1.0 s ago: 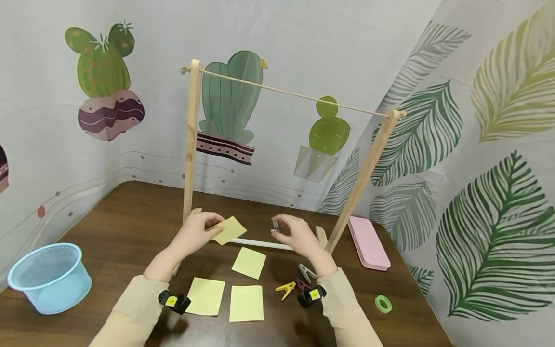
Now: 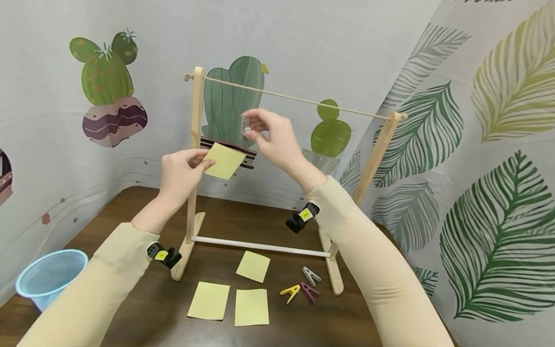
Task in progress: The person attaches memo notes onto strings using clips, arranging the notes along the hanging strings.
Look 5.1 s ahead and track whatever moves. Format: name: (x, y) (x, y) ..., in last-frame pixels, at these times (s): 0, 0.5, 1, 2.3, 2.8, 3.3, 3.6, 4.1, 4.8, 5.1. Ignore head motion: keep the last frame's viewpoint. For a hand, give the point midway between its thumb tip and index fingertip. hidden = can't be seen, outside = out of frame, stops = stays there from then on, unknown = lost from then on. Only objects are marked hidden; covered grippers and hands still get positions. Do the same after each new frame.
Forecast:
yellow memo note: (224, 161) (224, 134) (222, 115) (224, 115) (223, 112) (224, 112) (224, 110) stops
grey clip: (245, 130) (229, 80) (224, 63) (230, 78) (227, 81) (227, 85) (227, 82) stops
left hand: (213, 155) (211, 128) (208, 108) (211, 106) (210, 106) (211, 105) (210, 106) (210, 114) (210, 130) (226, 153)
right hand: (244, 124) (231, 68) (227, 49) (232, 64) (227, 67) (226, 70) (226, 66) (230, 64) (261, 70) (283, 108)

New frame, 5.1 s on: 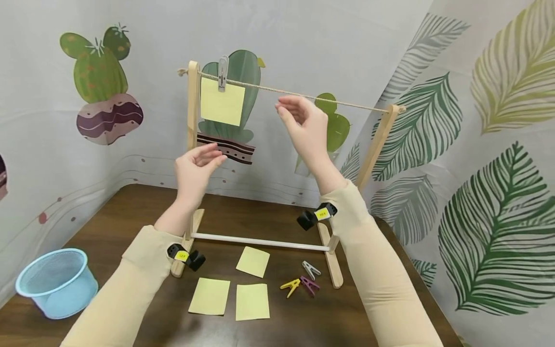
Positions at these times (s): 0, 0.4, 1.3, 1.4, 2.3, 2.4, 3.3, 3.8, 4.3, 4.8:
left hand: (222, 150) (242, 188) (252, 231) (254, 234) (256, 256) (256, 259) (254, 264) stops
right hand: (280, 102) (296, 150) (309, 225) (309, 228) (309, 250) (309, 255) (305, 268) (300, 266) (307, 263) (311, 270)

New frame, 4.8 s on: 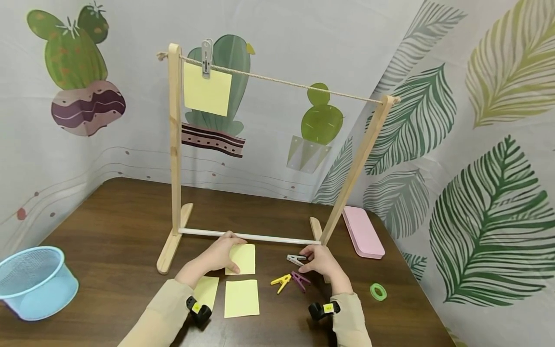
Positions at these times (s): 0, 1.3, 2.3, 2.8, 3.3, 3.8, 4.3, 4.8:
yellow memo note: (241, 259) (240, 257) (241, 253) (241, 250) (240, 247) (239, 244) stops
grey clip: (296, 259) (296, 250) (303, 242) (303, 241) (302, 241) stops
left hand: (245, 258) (244, 247) (244, 247) (243, 244) (241, 241) (239, 238) stops
right hand: (301, 264) (301, 253) (307, 238) (307, 240) (305, 239) (304, 238) stops

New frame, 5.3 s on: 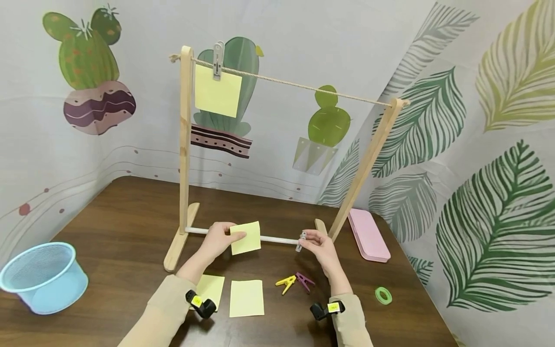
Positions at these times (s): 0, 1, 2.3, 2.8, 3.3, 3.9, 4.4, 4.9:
yellow memo note: (245, 238) (254, 190) (271, 118) (268, 109) (265, 106) stops
grey clip: (301, 241) (288, 192) (283, 57) (274, 56) (273, 63) (270, 73) (270, 78) (269, 78)
left hand: (245, 233) (253, 185) (267, 105) (262, 93) stops
right hand: (302, 238) (289, 189) (284, 46) (277, 42) (274, 49) (269, 60) stops

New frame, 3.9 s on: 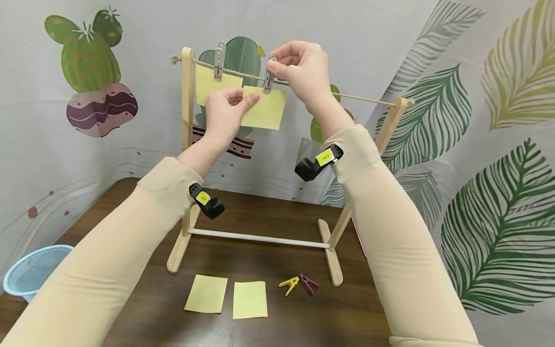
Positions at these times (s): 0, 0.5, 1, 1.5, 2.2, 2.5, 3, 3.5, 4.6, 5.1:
left hand: (257, 93) (259, 93) (259, 93) (257, 94) (251, 102) (249, 106) (246, 126) (242, 161) (227, 219) (227, 235)
right hand: (269, 61) (269, 65) (268, 65) (270, 61) (278, 51) (283, 52) (292, 78) (298, 137) (291, 233) (283, 251)

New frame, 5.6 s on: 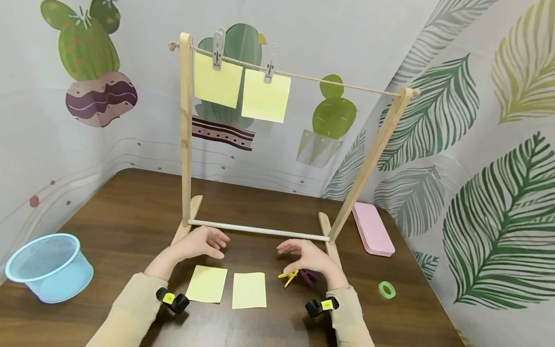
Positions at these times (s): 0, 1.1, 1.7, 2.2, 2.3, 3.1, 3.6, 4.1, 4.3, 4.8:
yellow memo note: (206, 284) (206, 284) (208, 276) (208, 274) stops
yellow clip: (289, 277) (286, 273) (283, 260) (283, 261) (283, 262) (284, 262) (284, 261) (282, 257) stops
left hand: (227, 249) (217, 274) (219, 269) (221, 264) (222, 264) (217, 272) stops
right hand: (281, 261) (280, 277) (278, 264) (277, 264) (278, 264) (278, 267) (278, 266) (276, 262) stops

